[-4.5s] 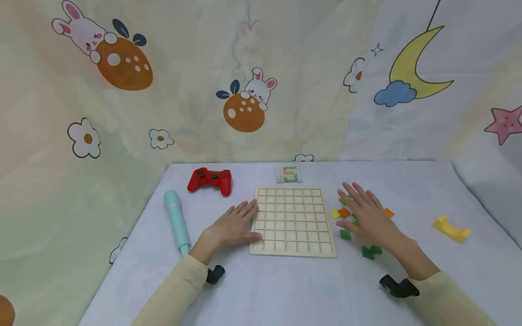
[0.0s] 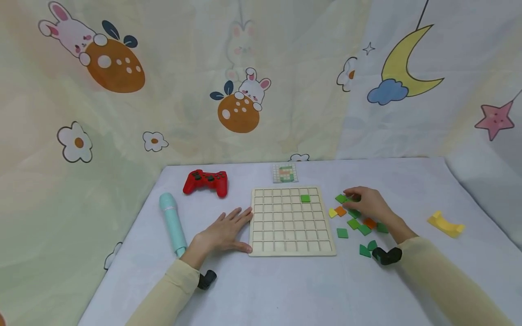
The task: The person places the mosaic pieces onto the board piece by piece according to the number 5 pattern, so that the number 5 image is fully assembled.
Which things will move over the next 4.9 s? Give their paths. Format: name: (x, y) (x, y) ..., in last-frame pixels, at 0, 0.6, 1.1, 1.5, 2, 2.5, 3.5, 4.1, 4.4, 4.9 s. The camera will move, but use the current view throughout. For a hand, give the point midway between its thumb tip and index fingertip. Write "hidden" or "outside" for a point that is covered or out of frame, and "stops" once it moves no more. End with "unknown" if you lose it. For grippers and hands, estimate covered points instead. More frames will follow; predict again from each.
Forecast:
light green square tile: (342, 198) (334, 194) (303, 193) (296, 198) stops
light green square tile: (350, 203) (350, 203) (350, 203) (350, 203) (350, 203) (349, 201) (346, 199) (306, 194) (288, 197) (286, 199)
right hand: (347, 200) (335, 193) (305, 192) (295, 198) (298, 196) (346, 198) (348, 199) (308, 193) (288, 196) (286, 199)

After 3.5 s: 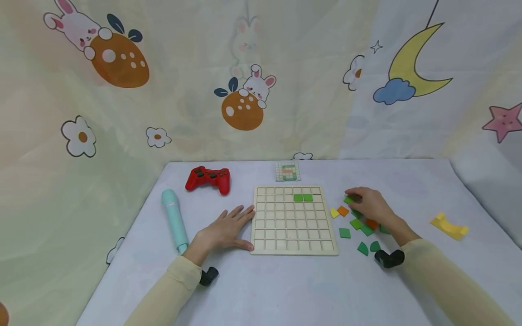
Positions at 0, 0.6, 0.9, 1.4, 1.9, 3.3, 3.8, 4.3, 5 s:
light green square tile: (349, 199) (309, 193) (291, 195) stops
dark green quarter-circle tile: (358, 196) (358, 196) (358, 196) (358, 196) (358, 196) (357, 192) (337, 189) (289, 192) (280, 196)
right hand: (351, 199) (311, 192) (291, 194) (288, 197) (291, 197) (355, 195) (337, 189) (288, 194) (278, 199)

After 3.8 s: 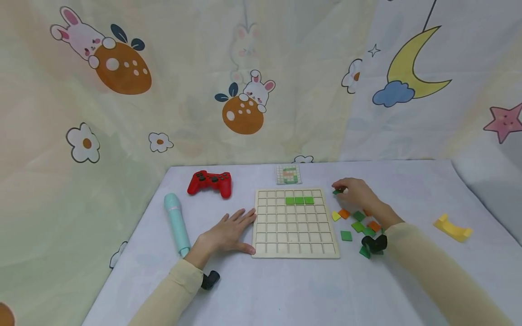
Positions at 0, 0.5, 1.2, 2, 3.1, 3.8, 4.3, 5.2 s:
dark green quarter-circle tile: (338, 191) (289, 195) (281, 199) stops
orange square tile: (344, 214) (344, 214) (344, 214) (344, 214) (345, 212) (294, 206) (281, 209) (281, 209)
right hand: (337, 192) (289, 197) (279, 202) (316, 197) (346, 211) (294, 207) (280, 209) (298, 207)

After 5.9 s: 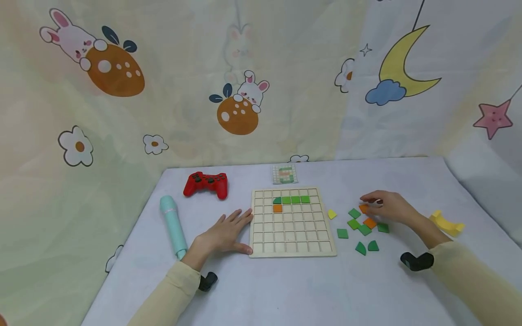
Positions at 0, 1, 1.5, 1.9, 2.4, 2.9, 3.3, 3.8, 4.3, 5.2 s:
orange square tile: (365, 208) (342, 201) (290, 211) (278, 216) stops
right hand: (366, 206) (343, 201) (291, 210) (279, 217) (278, 218) (278, 218) (281, 216) (336, 201) (386, 206) (375, 204)

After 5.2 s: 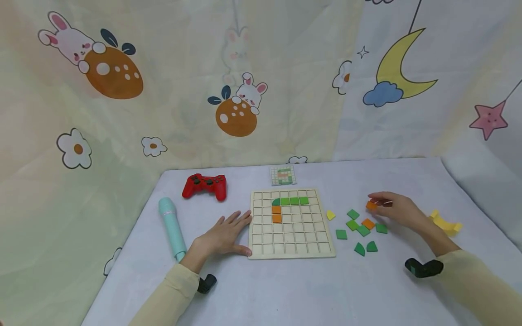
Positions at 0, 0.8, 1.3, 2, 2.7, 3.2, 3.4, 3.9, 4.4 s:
orange square tile: (372, 206) (311, 208) (290, 214) (286, 218) stops
right hand: (373, 205) (313, 210) (291, 217) (287, 220) (289, 220) (336, 210) (357, 213) (368, 223) (371, 224)

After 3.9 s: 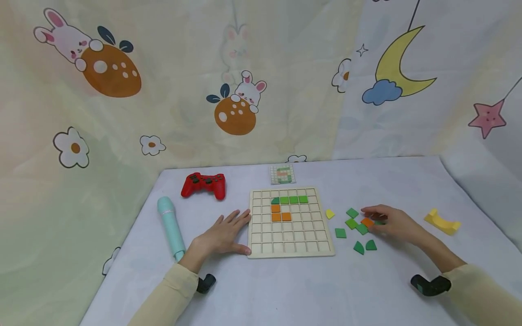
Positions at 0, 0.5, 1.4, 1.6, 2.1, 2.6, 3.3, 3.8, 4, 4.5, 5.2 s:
orange square tile: (368, 223) (367, 222) (346, 214) (328, 212) (301, 217) (296, 217) stops
right hand: (368, 222) (370, 222) (348, 213) (332, 212) (303, 216) (297, 216) (307, 212) (361, 203) (364, 207) (335, 212) (333, 219)

